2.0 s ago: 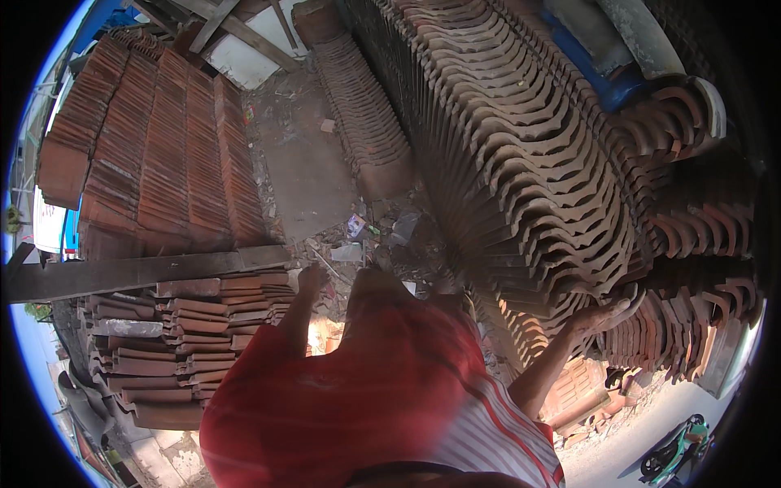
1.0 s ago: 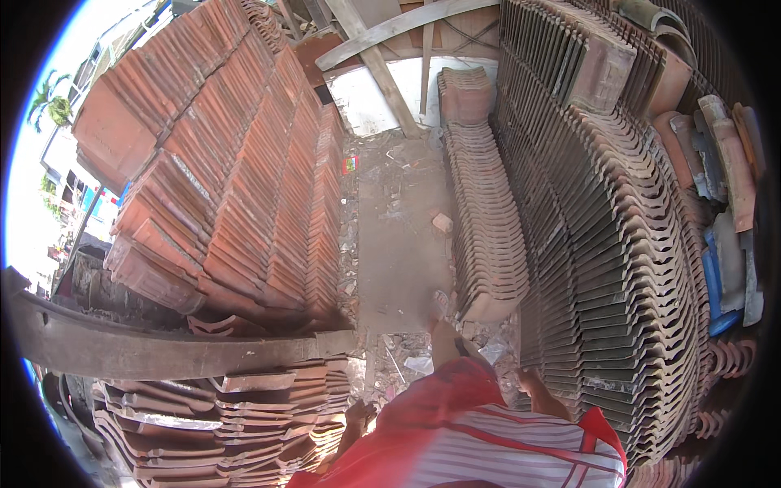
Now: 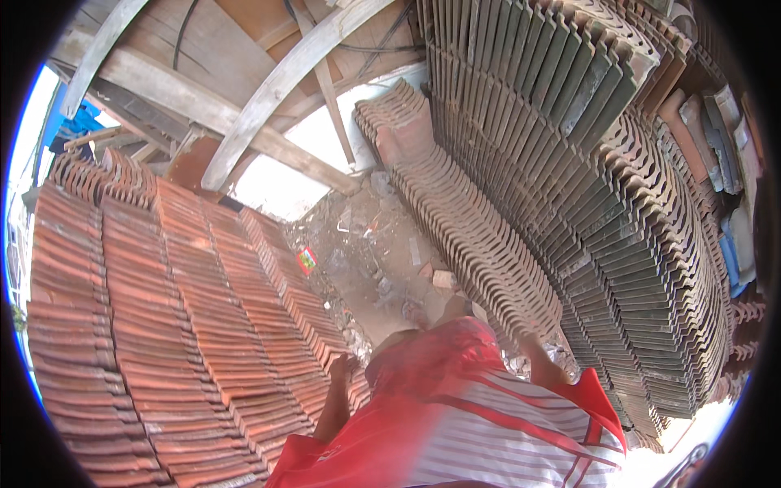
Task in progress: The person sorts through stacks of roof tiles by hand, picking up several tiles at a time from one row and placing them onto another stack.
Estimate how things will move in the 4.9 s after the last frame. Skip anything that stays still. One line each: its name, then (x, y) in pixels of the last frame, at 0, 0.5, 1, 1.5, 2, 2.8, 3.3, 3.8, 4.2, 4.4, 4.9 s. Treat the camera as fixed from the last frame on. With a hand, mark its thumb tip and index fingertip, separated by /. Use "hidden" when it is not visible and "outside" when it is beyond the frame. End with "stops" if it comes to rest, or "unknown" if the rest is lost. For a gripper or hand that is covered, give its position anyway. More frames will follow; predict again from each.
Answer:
bunch of green glazed roof tiles: (403, 137) (403, 137) (403, 137) (382, 146) (377, 155) (383, 174) (389, 250) (463, 403) (520, 453) (543, 463) (609, 474)
left hand: (344, 350)/(351, 355) (301, 266)/(305, 269) (302, 211)/(307, 219) (341, 167)/(347, 182) (353, 168)/(363, 175) (360, 179)/(369, 187) (376, 203)/(376, 219) (492, 348)/(470, 351) (560, 410)/(539, 411) (582, 425)/(563, 425) (631, 441)/(615, 442)
right hand: (515, 338)/(519, 325) (453, 307)/(457, 308) (428, 207)/(434, 212) (396, 117)/(406, 122) (397, 120)/(402, 123) (403, 144)/(412, 149) (399, 281)/(403, 286) (434, 446)/(432, 444) (489, 486)/(486, 483) outside outside

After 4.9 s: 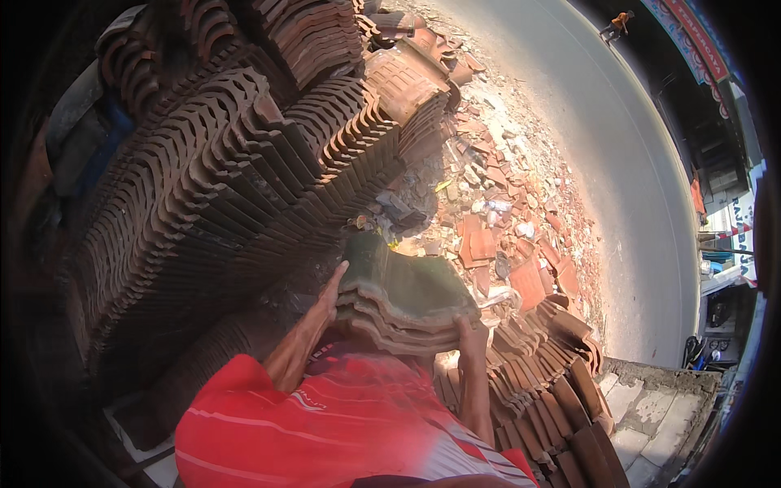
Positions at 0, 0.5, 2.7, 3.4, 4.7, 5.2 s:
bunch of green glazed roof tiles: (403, 296) (409, 157) (291, 89) (291, 89) hidden hidden
left hand: (345, 263)/(356, 276) (367, 214)/(390, 205) (363, 296)/(370, 294) (379, 338)/(383, 334) (356, 453)/(364, 455) outside
right hand: (458, 321)/(455, 318) (455, 115)/(459, 117) (338, 63)/(328, 83) (399, 160)/(411, 160) (240, 380)/(238, 376) (252, 391)/(250, 384)

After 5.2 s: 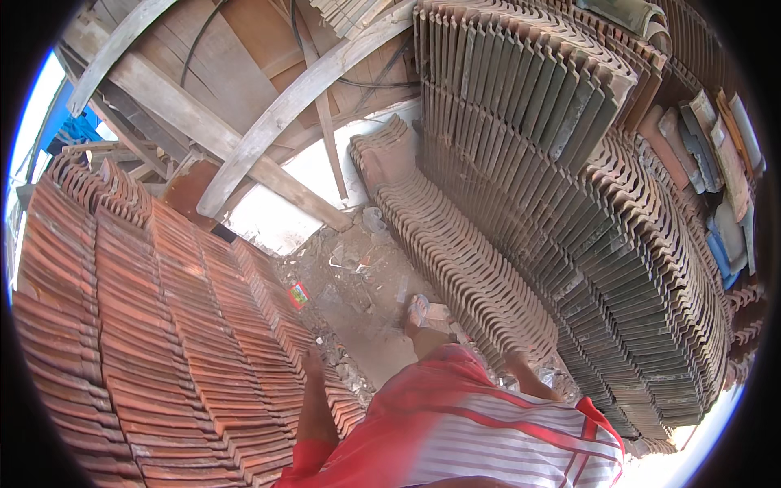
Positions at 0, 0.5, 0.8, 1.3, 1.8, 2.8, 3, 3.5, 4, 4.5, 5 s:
bunch of green glazed roof tiles: (387, 157) (387, 157) (387, 157) (387, 157) (386, 155) (387, 181) (388, 197) (395, 278) (459, 389) (533, 459) outside
left hand: (314, 347)/(317, 351) (313, 302)/(310, 302) (358, 187)/(354, 176) (380, 158)/(378, 139) (381, 165)/(380, 145) (364, 174)/(371, 186) (362, 178)/(367, 192) (408, 229)/(402, 241) (491, 330)/(478, 334) (564, 414)/(546, 416) (615, 449)/(600, 452)
right hand: (502, 363)/(505, 358) (462, 246)/(466, 254) (447, 251)/(447, 259) (400, 178)/(405, 185) (395, 125)/(411, 136) (408, 151)/(415, 156) (415, 177)/(420, 185) (405, 309)/(405, 317) (453, 446)/(450, 444) outside outside

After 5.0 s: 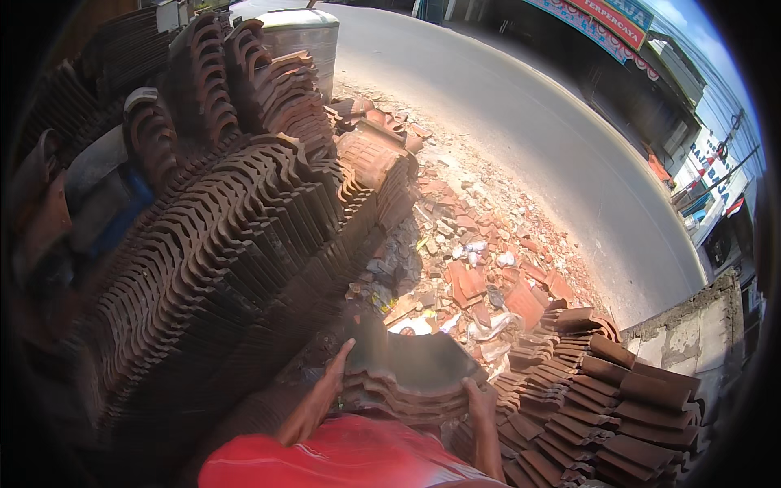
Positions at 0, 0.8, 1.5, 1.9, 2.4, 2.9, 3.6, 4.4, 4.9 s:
bunch of green glazed roof tiles: (409, 371) (401, 156) (330, 133) (318, 145) (322, 143) (322, 143) (322, 143) hidden hidden
left hand: (350, 342)/(361, 351) (385, 206)/(381, 199) (368, 183)/(361, 177) (334, 194)/(333, 190) (364, 263)/(370, 247) (467, 350)/(468, 362) (455, 393)/(462, 392) outside outside
right hand: (464, 381)/(464, 378) (426, 124)/(429, 127) (309, 109)/(308, 111) (297, 120)/(300, 130) (341, 125)/(341, 141) (399, 207)/(403, 205) (330, 307)/(328, 302) (304, 445)/(299, 442) (283, 473)/(291, 466)

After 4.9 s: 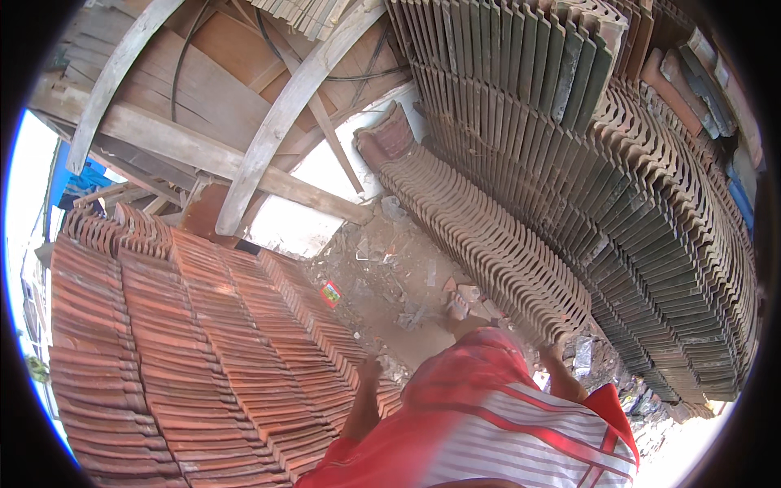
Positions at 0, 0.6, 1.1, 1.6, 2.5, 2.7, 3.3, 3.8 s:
pair of reddish-brown roof tiles: (384, 137) (384, 137) (403, 134) (400, 141) (422, 199) (425, 208) (483, 280) (577, 342)
left hand: (378, 360)/(376, 358) (370, 228)/(362, 227) (399, 132)/(390, 116) (397, 138)/(390, 124) (403, 195)/(416, 181) (407, 206)/(421, 192) (463, 286)/(479, 269) (568, 351)/(582, 334)
right hand: (540, 346)/(545, 353) (504, 262)/(504, 272) (413, 361)/(404, 372) (398, 351)/(392, 359) (366, 364)/(361, 365) (362, 370)/(357, 367) (432, 435)/(429, 435) (488, 466)/(481, 463)

